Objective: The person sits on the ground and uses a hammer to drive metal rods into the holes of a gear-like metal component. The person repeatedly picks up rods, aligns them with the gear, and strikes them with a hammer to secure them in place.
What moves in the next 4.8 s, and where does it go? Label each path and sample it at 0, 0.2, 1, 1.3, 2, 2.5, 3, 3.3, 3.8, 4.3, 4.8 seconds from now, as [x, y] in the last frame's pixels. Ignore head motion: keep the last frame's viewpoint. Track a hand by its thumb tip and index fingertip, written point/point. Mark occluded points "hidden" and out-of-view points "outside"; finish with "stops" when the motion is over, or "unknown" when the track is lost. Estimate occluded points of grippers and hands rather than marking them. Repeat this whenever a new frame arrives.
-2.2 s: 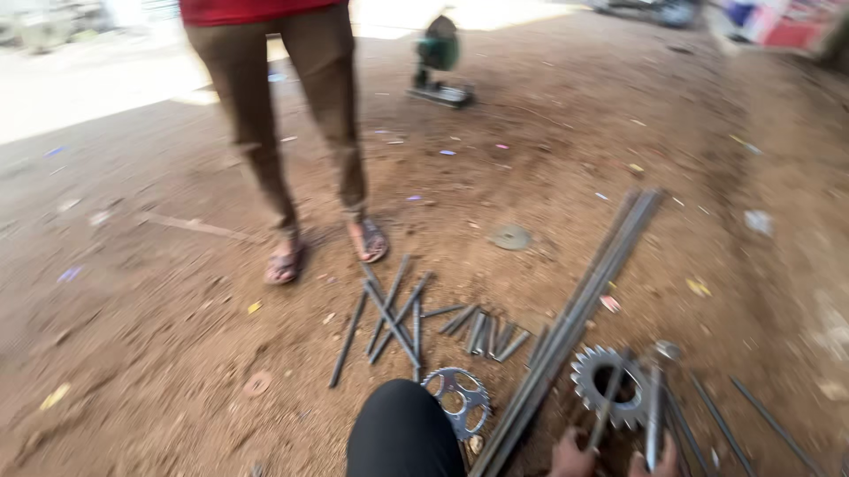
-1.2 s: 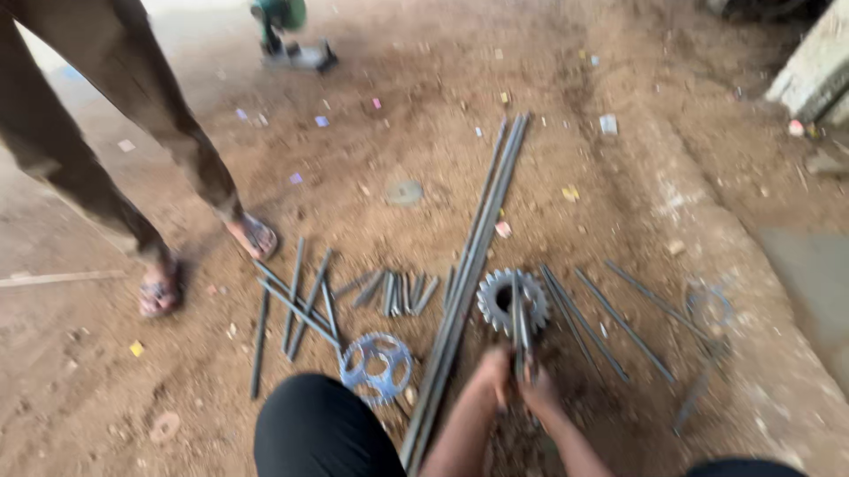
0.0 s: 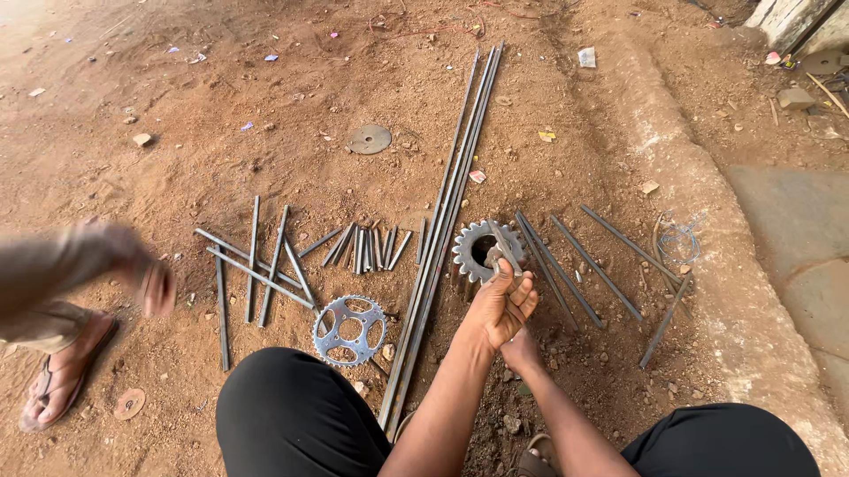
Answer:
steel hammer: [501, 281] [501, 282] [525, 239] [520, 241] [534, 286] [531, 291] [527, 296] [536, 247] [501, 258] [499, 283] [512, 295]
short steel rod: [505, 250] [505, 254] [486, 270] [486, 279] [498, 279] [506, 266] [503, 259] [487, 251] [486, 242] [484, 249] [480, 260]
left hand: [503, 260]/[513, 269] [502, 263]/[515, 273] [472, 326]/[474, 350] [474, 342]/[476, 363] [493, 305]/[512, 314] [505, 273]/[527, 278] [510, 285]/[520, 288] [487, 306]/[496, 315] [478, 293]/[486, 316] [477, 290]/[479, 312] [468, 304]/[481, 322]
right hand: [491, 327]/[503, 306] [492, 332]/[504, 312] [515, 290]/[524, 285] [512, 292]/[521, 292] [524, 338]/[536, 329] [529, 344]/[545, 324] [527, 346]/[541, 329] [519, 292]/[530, 286] [504, 297]/[511, 296] [501, 318]/[515, 309] [513, 342]/[522, 332]

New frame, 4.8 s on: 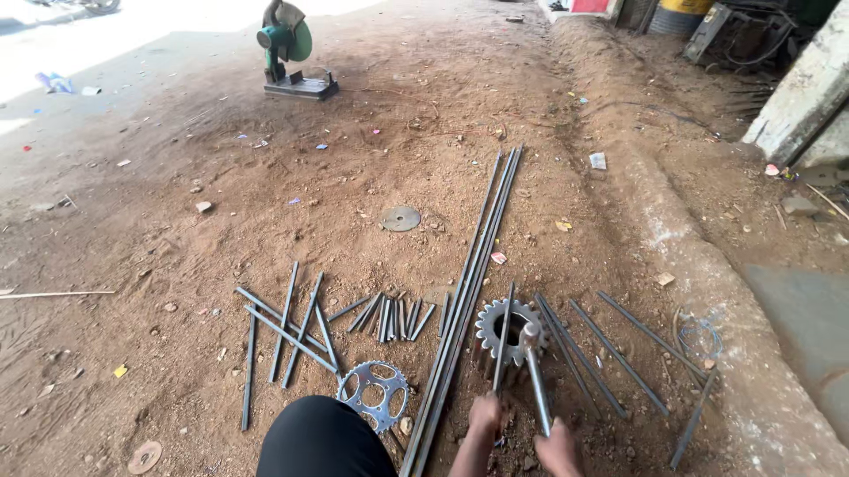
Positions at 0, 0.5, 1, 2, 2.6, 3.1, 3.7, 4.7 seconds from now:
steel hammer: [536, 379] [534, 386] [536, 391] [534, 398] [534, 397] [531, 395] [552, 346] [539, 379]
short steel rod: [504, 339] [518, 336] [524, 331] [523, 325] [523, 332] [521, 328] [508, 348] [495, 341]
left hand: [491, 385]/[503, 405] [518, 367]/[525, 370] [526, 356]/[528, 364] [532, 339]/[535, 356] [533, 342]/[541, 365] [531, 340]/[531, 373] [504, 414]/[504, 438] [492, 389]/[497, 414]
right hand: [537, 430]/[547, 420] [528, 433]/[540, 427] [533, 448]/[540, 439] [532, 449]/[543, 440] [530, 450]/[540, 443] [525, 447]/[533, 442] [544, 398]/[548, 399] [531, 426]/[540, 421]

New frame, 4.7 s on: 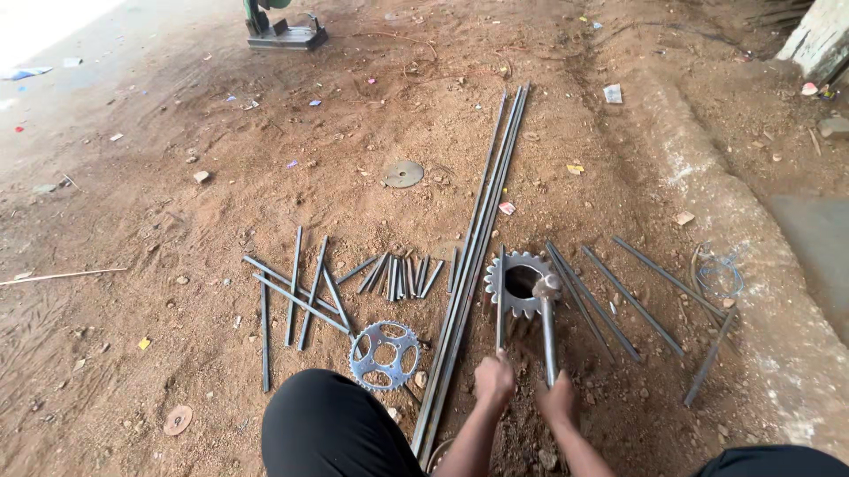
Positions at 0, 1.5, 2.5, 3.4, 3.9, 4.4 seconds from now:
steel hammer: [548, 334] [527, 332] [530, 339] [530, 343] [540, 347] [537, 393]
short steel rod: [500, 302] [508, 287] [509, 288] [372, 262] [265, 340] [265, 340]
left hand: [501, 348]/[507, 371] [510, 304]/[526, 305] [520, 297]/[523, 320] [419, 291]/[422, 287] [445, 296]/[440, 286] [487, 291]/[493, 287]
right hand: [541, 381]/[550, 375] [525, 383]/[532, 375] [519, 376]/[530, 362] [531, 386]/[545, 380] [528, 388]/[534, 388] [516, 427]/[522, 436]

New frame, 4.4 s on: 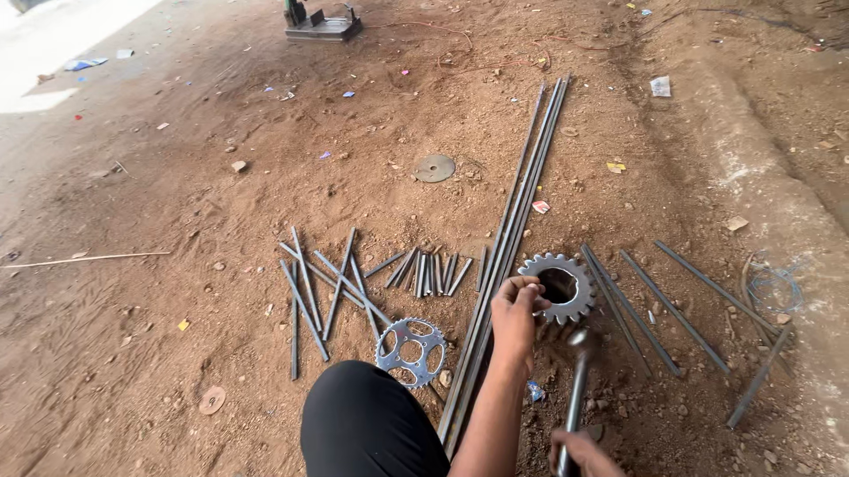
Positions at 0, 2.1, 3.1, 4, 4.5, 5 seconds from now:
steel hammer: [576, 397] [533, 409] [533, 409] [533, 409] [568, 412] [564, 418]
short steel rod: [617, 314] [587, 307] [553, 320] [559, 327] [573, 317] [585, 309]
left hand: [532, 287]/[538, 284] [570, 295]/[577, 294] [565, 346]/[553, 335] [564, 385]/[564, 392] [581, 325]/[589, 334] [600, 334]/[607, 341]

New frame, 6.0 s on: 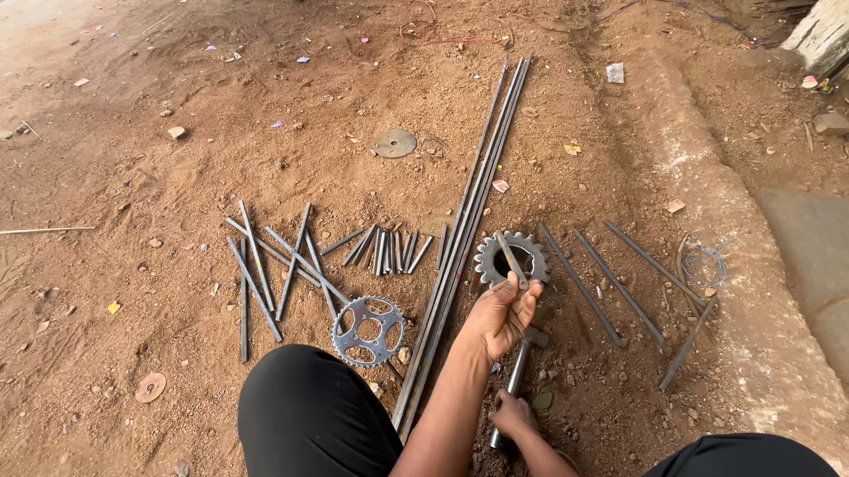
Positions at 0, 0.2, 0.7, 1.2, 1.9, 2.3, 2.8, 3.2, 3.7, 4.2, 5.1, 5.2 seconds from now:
steel hammer: [516, 379] [515, 379] [553, 348] [540, 269] [522, 294] [552, 322] [543, 328] [542, 328] [551, 297] [552, 254] [564, 304] [556, 314]
short steel rod: [511, 260] [510, 264] [501, 279] [507, 262] [508, 293] [504, 289] [524, 275] [524, 275] [505, 287] [508, 269] [506, 294] [508, 293]
left hand: [509, 272]/[524, 279] [512, 277]/[524, 285] [497, 331]/[505, 332] [496, 309]/[491, 322] [497, 332]/[493, 349] [497, 325]/[508, 333] [524, 289]/[538, 292] [522, 283]/[537, 292] [512, 346]/[517, 353] [498, 322]/[506, 342] [495, 345]/[494, 369] [500, 336]/[505, 361]
right hand: [493, 417]/[496, 401] [495, 412]/[502, 393] [537, 355]/[538, 349] [544, 310]/[546, 309] [529, 330]/[538, 339] [546, 352]/[540, 362] [539, 350]/[540, 360] [539, 356]/[539, 366] [540, 330]/[536, 350] [540, 302]/[536, 314] [544, 339]/[547, 351] [541, 341]/[545, 355]

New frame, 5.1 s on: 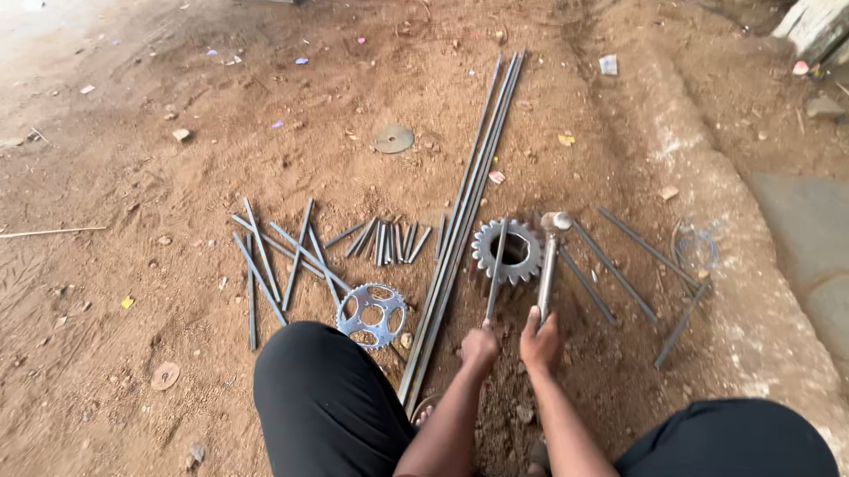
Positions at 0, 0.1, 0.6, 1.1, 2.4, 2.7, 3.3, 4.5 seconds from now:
steel hammer: [548, 272] [540, 281] [526, 285] [528, 292] [569, 223] [517, 269] [530, 286] [524, 289]
short steel rod: [496, 270] [498, 269] [517, 253] [519, 248] [494, 251] [495, 247] [506, 242] [491, 242]
left hand: [487, 320]/[487, 343] [491, 310]/[497, 334] [520, 269]/[528, 274] [522, 265]/[541, 270] [486, 300]/[483, 312] [486, 296]/[486, 313] [503, 258]/[521, 267] [489, 301]/[498, 303]
right hand: [533, 311]/[537, 323] [530, 313]/[535, 327] [525, 323]/[526, 338] [521, 326]/[522, 334] [549, 279]/[542, 282] [519, 304]/[522, 316] [522, 323]/[522, 336] [518, 319]/[515, 337]

